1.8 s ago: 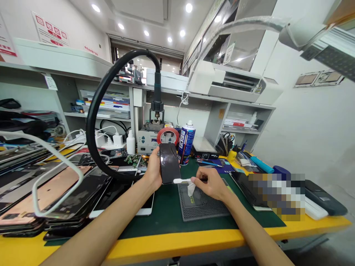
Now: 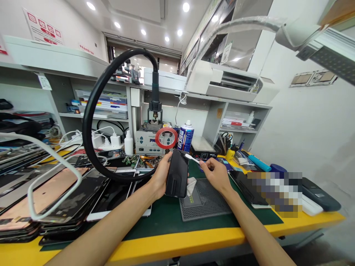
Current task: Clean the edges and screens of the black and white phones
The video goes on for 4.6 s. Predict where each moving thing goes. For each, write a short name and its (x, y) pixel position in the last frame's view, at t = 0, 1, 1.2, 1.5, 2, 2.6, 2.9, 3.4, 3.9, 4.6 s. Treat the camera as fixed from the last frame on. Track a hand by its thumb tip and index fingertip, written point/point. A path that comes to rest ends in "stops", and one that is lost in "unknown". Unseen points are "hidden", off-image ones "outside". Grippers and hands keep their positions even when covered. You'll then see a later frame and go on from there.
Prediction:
white cleaning brush: (194, 160) (208, 149) (220, 147) (221, 149) (207, 161) (203, 165) (207, 166) stops
left hand: (173, 153)/(186, 163) (177, 155)/(186, 165) (178, 155)/(186, 165) (178, 156)/(187, 166) (180, 158)/(188, 168) (177, 157)/(188, 169) (177, 156)/(189, 169) (176, 156)/(189, 167) (172, 154)/(184, 163) (175, 154)/(186, 166)
right hand: (201, 162)/(207, 170) (215, 155)/(216, 163) (223, 155)/(222, 158) (220, 159)/(219, 156) (216, 165)/(211, 159) (209, 164)/(211, 160) (206, 161)/(206, 157) (210, 161)/(211, 158) (209, 166)/(210, 163) (193, 185)/(190, 184)

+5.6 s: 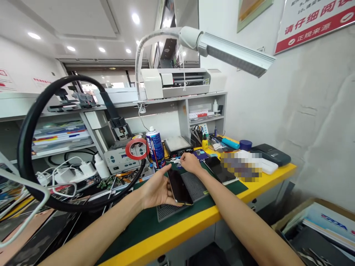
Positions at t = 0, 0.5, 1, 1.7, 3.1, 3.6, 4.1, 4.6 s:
black smartphone: (179, 187) (177, 191) (177, 191) (177, 187) (173, 188) (178, 196) (174, 188) (177, 186)
small white wiping cloth: (177, 160) (177, 160) (175, 170) (169, 189) (167, 198) (164, 177) (165, 191) (173, 199)
left hand: (173, 165)/(185, 180) (170, 168)/(166, 193) (163, 176)/(167, 170) (162, 180)/(166, 182) (155, 167)/(162, 181) (154, 167)/(164, 174) (154, 167)/(164, 173) (156, 167)/(165, 169)

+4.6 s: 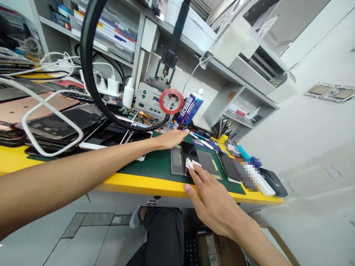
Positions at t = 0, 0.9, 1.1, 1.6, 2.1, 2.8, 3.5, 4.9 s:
small white wiping cloth: (190, 164) (193, 162) (191, 154) (192, 153) (195, 164) (193, 156) (193, 159) (178, 149)
right hand: (186, 188)/(189, 167) (186, 177)/(193, 162) (185, 163)/(191, 153) (188, 162)/(191, 153) (192, 177)/(194, 164) (191, 165)/(191, 157) (190, 164)/(190, 160) (175, 155)/(179, 148)

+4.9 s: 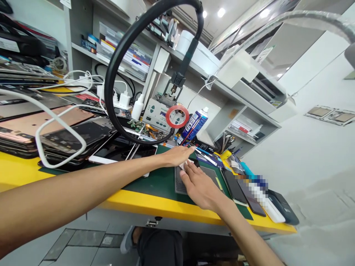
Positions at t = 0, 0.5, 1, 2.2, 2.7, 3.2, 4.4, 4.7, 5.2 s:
black smartphone: (191, 168) (194, 173) (194, 175) (189, 169) (193, 171) (191, 169) (193, 176) (194, 175) (192, 181)
small white wiping cloth: (183, 166) (189, 185) (199, 186) (194, 163) (193, 167) (192, 170) (196, 184) (195, 179) (192, 161)
right hand: (181, 172)/(184, 164) (184, 206)/(188, 183) (195, 205)/(199, 185) (186, 172)/(191, 162) unknown

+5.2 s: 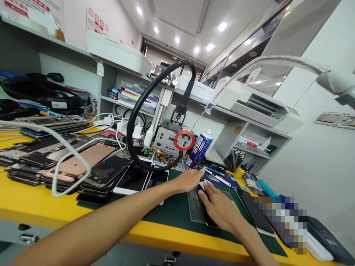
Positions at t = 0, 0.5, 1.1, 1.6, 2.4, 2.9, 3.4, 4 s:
black smartphone: (206, 207) (211, 207) (215, 208) (213, 211) (205, 208) (205, 208) (205, 208) (207, 205)
small white wiping cloth: (203, 185) (203, 177) (205, 181) (200, 178) (196, 177) (204, 181) (197, 179) (197, 178)
left hand: (207, 169)/(203, 183) (204, 170)/(201, 183) (219, 213)/(210, 188) (213, 228)/(216, 187) (204, 221)/(209, 183) unknown
right hand: (199, 192)/(203, 184) (204, 180)/(201, 183) (206, 179)/(205, 182) (204, 178)/(201, 181) (200, 178)/(196, 179) (207, 181)/(203, 181) (201, 179)/(197, 179) (199, 179)/(197, 180)

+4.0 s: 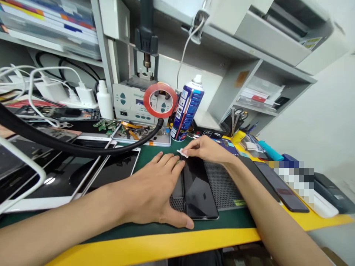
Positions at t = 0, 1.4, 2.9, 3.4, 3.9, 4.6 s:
black smartphone: (198, 185) (193, 186) (195, 185) (191, 180) (189, 177) (190, 178)
small white wiping cloth: (183, 153) (190, 153) (195, 149) (198, 140) (199, 138) (197, 152)
left hand: (195, 229)/(186, 165) (192, 222)/(188, 164) (192, 225)/(188, 164) (190, 224)/(190, 158) (189, 221)/(201, 161) (196, 217)/(209, 166)
right hand: (185, 154)/(183, 156) (194, 154)/(191, 160) (197, 151)/(195, 154) (203, 138)/(199, 137) (202, 136)/(199, 135) (194, 146)/(190, 149)

